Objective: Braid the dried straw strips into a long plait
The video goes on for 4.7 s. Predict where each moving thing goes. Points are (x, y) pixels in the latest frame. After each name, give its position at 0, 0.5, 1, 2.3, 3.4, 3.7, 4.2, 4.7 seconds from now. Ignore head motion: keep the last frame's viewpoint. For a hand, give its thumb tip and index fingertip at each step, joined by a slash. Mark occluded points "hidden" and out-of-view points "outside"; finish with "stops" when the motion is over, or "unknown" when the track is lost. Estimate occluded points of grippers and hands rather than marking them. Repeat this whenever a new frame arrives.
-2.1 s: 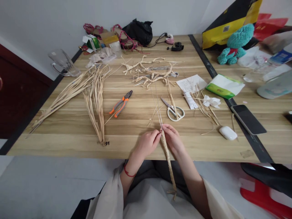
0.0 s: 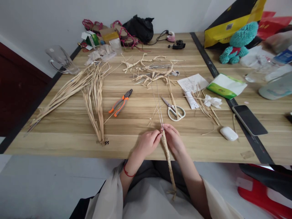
left hand: (161, 136)/(161, 138) (161, 136)/(161, 138) (161, 136)/(160, 138) (160, 135)/(159, 135) (164, 144)/(166, 143) stops

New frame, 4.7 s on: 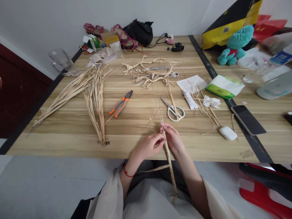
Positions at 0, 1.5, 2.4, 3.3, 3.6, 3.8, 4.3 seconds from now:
left hand: (164, 143)/(166, 143) (160, 138)/(166, 138) (168, 159)/(165, 161) (157, 134)/(163, 125) (159, 132)/(161, 131) (158, 133)/(162, 133) (160, 134)/(161, 134)

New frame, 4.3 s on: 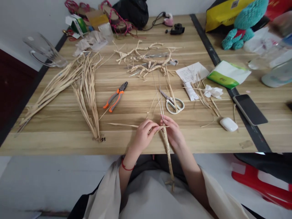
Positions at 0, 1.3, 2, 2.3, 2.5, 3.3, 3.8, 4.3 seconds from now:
braided straw plait with wire core: (168, 150) (167, 151) (162, 122) (162, 125) stops
left hand: (158, 129)/(159, 129) (156, 129)/(151, 136) (153, 92)/(152, 93) (157, 99)/(155, 102) (156, 99)/(153, 103) (159, 100)/(155, 105) (162, 100)/(159, 103) (162, 102)/(157, 104)
right hand: (164, 122)/(162, 117) (162, 125)/(161, 119) (161, 90)/(161, 85) (160, 95)/(161, 90) (161, 96)/(161, 91) stops

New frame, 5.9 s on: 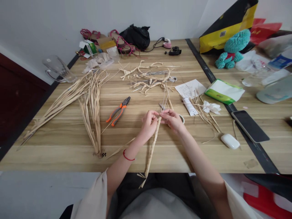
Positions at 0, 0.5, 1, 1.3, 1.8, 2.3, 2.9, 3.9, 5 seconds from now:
braided straw plait with wire core: (153, 144) (155, 143) (158, 144) (159, 145) (163, 147) (160, 146) (158, 145) (155, 140) (156, 143)
left hand: (159, 119)/(158, 116) (158, 117)/(157, 115) (160, 118)/(158, 115) (160, 118)/(159, 115) (161, 118)/(160, 114) (161, 119)/(160, 114) (160, 123)/(158, 122) (162, 120)/(163, 121) (159, 118)/(158, 112)
right hand: (161, 114)/(163, 114) (163, 114)/(163, 110) (162, 116)/(162, 114) (162, 116)/(162, 113) (163, 115)/(161, 110) (162, 118)/(161, 110) (163, 118)/(163, 109) (168, 110)/(171, 104) (164, 114)/(165, 107)

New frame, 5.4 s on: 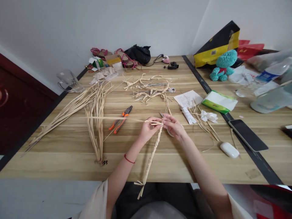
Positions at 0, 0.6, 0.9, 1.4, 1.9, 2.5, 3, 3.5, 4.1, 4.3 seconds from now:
braided straw plait with wire core: (154, 150) (160, 156) (165, 159) (163, 159) (164, 159) (162, 157) stops
left hand: (163, 125)/(161, 121) (162, 126)/(161, 124) (162, 127)/(160, 126) (163, 126)/(160, 124) (162, 129)/(160, 127) (162, 129)/(158, 125) (161, 129)/(160, 117) (162, 128)/(161, 124) (162, 128)/(160, 127) (162, 128)/(160, 127)
right hand: (164, 123)/(164, 116) (164, 121)/(164, 116) (163, 125)/(162, 118) (161, 127)/(160, 121) stops

